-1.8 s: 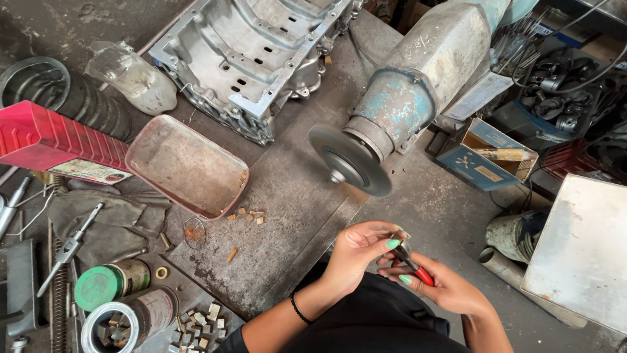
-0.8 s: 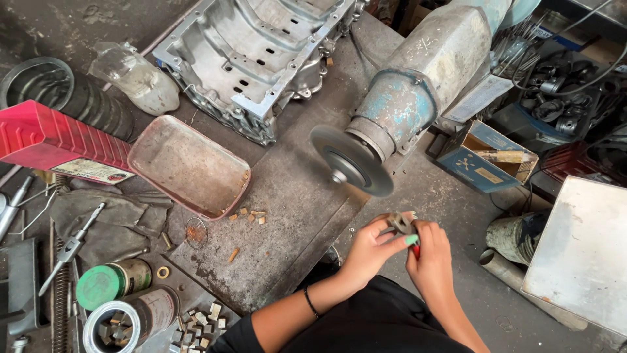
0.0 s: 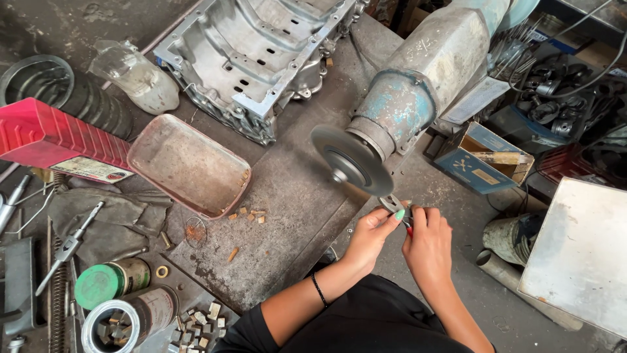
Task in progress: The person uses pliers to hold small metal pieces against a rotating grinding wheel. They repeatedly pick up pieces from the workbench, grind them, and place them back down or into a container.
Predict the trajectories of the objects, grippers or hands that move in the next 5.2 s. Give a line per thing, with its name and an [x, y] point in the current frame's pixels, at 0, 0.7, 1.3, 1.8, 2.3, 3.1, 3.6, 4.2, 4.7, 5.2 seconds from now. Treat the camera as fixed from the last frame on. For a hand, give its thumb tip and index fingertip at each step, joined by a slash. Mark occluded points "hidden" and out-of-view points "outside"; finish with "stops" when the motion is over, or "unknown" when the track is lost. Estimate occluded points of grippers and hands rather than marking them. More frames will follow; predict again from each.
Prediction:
red-handled pliers: [405, 218] [406, 217] [415, 248] [356, 267] [278, 297] [281, 292] [292, 275] [277, 255] [290, 226] [284, 233]
small square metal piece: [385, 198] [387, 196] [412, 226] [331, 260] [224, 323] hidden hidden hidden hidden hidden
thin brass strip: [233, 254] [233, 254] [233, 254] [233, 254] [233, 254] [233, 254] [232, 254] [223, 264] [267, 240] [348, 236]
left hand: [407, 213]/[411, 204] [408, 212]/[412, 203] [405, 245]/[409, 226] [318, 272]/[324, 260] [227, 327]/[226, 312] [190, 314]/[179, 308] [228, 261]/[219, 258] [205, 282]/[207, 263] [257, 256]/[248, 242] [339, 242]/[339, 233]
right hand: [412, 230]/[414, 212] [412, 230]/[414, 210] [399, 251]/[393, 239] [346, 278]/[335, 276] [272, 317]/[265, 315] [278, 309]/[268, 308] [287, 292]/[272, 283] [278, 265]/[267, 250] [280, 260]/[271, 240] [353, 240]/[347, 250]

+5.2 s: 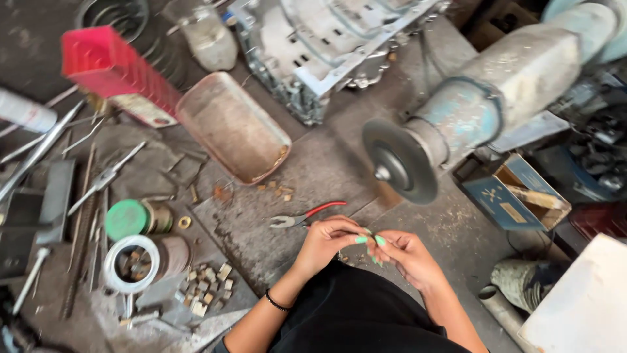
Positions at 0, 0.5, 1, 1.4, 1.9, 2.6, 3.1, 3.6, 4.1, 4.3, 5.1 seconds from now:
thin brass strip: [370, 236] [392, 249] [416, 213] [413, 209] [407, 205] [410, 207] [410, 209] [408, 230] [411, 220] [413, 220] [407, 227]
left hand: [363, 240]/[366, 231] [393, 245]/[401, 244] [421, 231]/[419, 209] [423, 226]/[418, 204] [420, 220]/[417, 201] [417, 220]/[414, 199] [417, 224]/[414, 201] [404, 230]/[408, 220] [409, 224]/[408, 217] [411, 225]/[411, 216] [403, 234]/[414, 213]
right hand: [377, 241]/[368, 249] [393, 261]/[386, 256] [413, 218]/[410, 219] [411, 214]/[411, 215] [407, 209]/[406, 210] [408, 211]/[407, 212] [404, 214]/[404, 214] [413, 235]/[413, 227] [415, 224]/[419, 217] [418, 225]/[422, 216] [411, 237]/[405, 239]

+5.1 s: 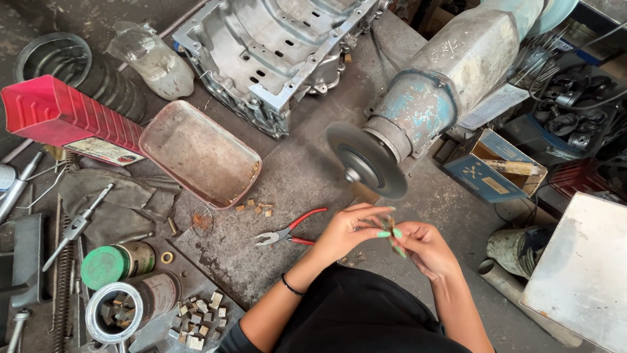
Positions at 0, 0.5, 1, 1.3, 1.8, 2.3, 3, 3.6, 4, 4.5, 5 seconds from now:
red-handled pliers: [290, 231] [290, 231] [290, 231] [290, 231] [290, 231] [288, 231] [292, 229] [310, 231] [313, 248] [313, 250] [317, 252]
small square brass piece: [266, 213] [266, 213] [266, 213] [266, 213] hidden hidden [245, 220] [253, 220] [287, 231] [294, 235] [298, 240]
left hand: [384, 233]/[391, 210] [390, 235]/[388, 239] [280, 224]/[262, 239] [247, 226]/[247, 226] [265, 225]/[263, 210] [263, 214]/[259, 207] [243, 228]/[247, 214] [250, 229]/[248, 214] [287, 238]/[289, 224] [299, 240]/[298, 227] [302, 246]/[302, 233]
right hand: [394, 233]/[390, 236] [402, 205]/[399, 205] [460, 243]/[457, 242] [427, 231]/[425, 231] [345, 239]/[343, 235] [298, 242]/[292, 235] [298, 245]/[295, 235] [304, 245]/[325, 242] [295, 269]/[315, 269] [287, 270]/[320, 269] [287, 270]/[312, 273]

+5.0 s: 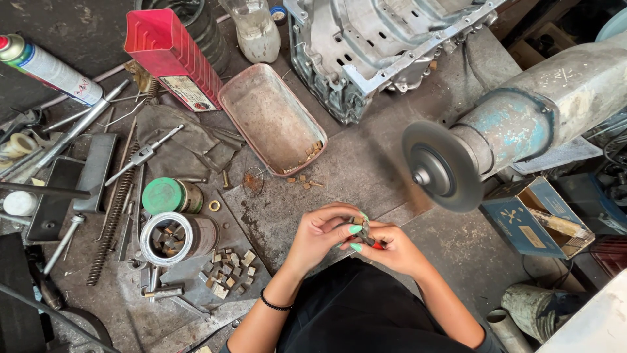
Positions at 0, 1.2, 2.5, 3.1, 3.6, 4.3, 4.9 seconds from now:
red-handled pliers: [369, 238] [375, 246] [447, 245] [432, 244] [411, 253] [402, 255] [399, 258]
small square brass piece: [359, 221] [362, 227] [451, 216] [428, 210] hidden hidden hidden
small brass piece: [307, 185] [307, 185] [307, 185] [307, 185] [307, 185] [329, 188] [354, 192]
left hand: [358, 228]/[361, 216] [374, 238]/[372, 233] [457, 241]/[468, 239] [446, 237]/[455, 237] [385, 232]/[390, 223] [307, 191]/[302, 179] [347, 201]/[356, 189]
right hand: [344, 245]/[368, 254] [368, 251]/[371, 228] [442, 263]/[456, 234] [436, 265]/[435, 259] [410, 263]/[403, 264] [399, 265]/[388, 259] [400, 268]/[388, 259]

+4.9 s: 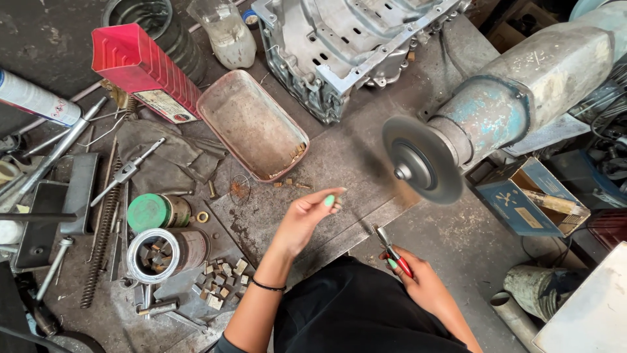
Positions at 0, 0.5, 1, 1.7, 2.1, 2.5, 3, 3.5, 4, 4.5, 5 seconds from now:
red-handled pliers: [394, 254] [395, 256] [396, 261] [431, 242] [440, 235] [438, 232] [436, 232] [433, 231] [440, 232] stops
small brass piece: [340, 193] [383, 234] [388, 243] [428, 215] [436, 212] [434, 208] [429, 207] [424, 205] [434, 209] stops
left hand: [333, 204]/[342, 190] [377, 239]/[384, 228] [383, 243]/[389, 235] [433, 236]/[441, 226] [446, 231]/[448, 219] [447, 228]/[448, 216] [444, 227]/[447, 217] [440, 225]/[444, 216] [447, 228]/[450, 218] stops
right hand: [394, 265]/[381, 257] [390, 263]/[382, 244] [387, 265]/[377, 252] [424, 248]/[428, 232] [432, 240]/[441, 226] [432, 241]/[442, 224] stops

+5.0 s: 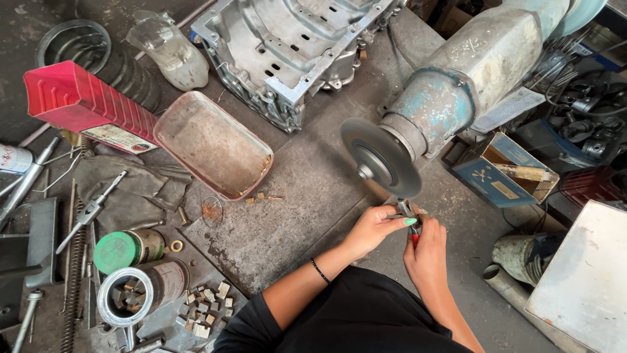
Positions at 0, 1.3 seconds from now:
red-handled pliers: [411, 224] [312, 218]
left hand: [416, 220]/[418, 210] [276, 234]/[270, 221]
right hand: [410, 235]/[416, 217] [318, 233]/[318, 210]

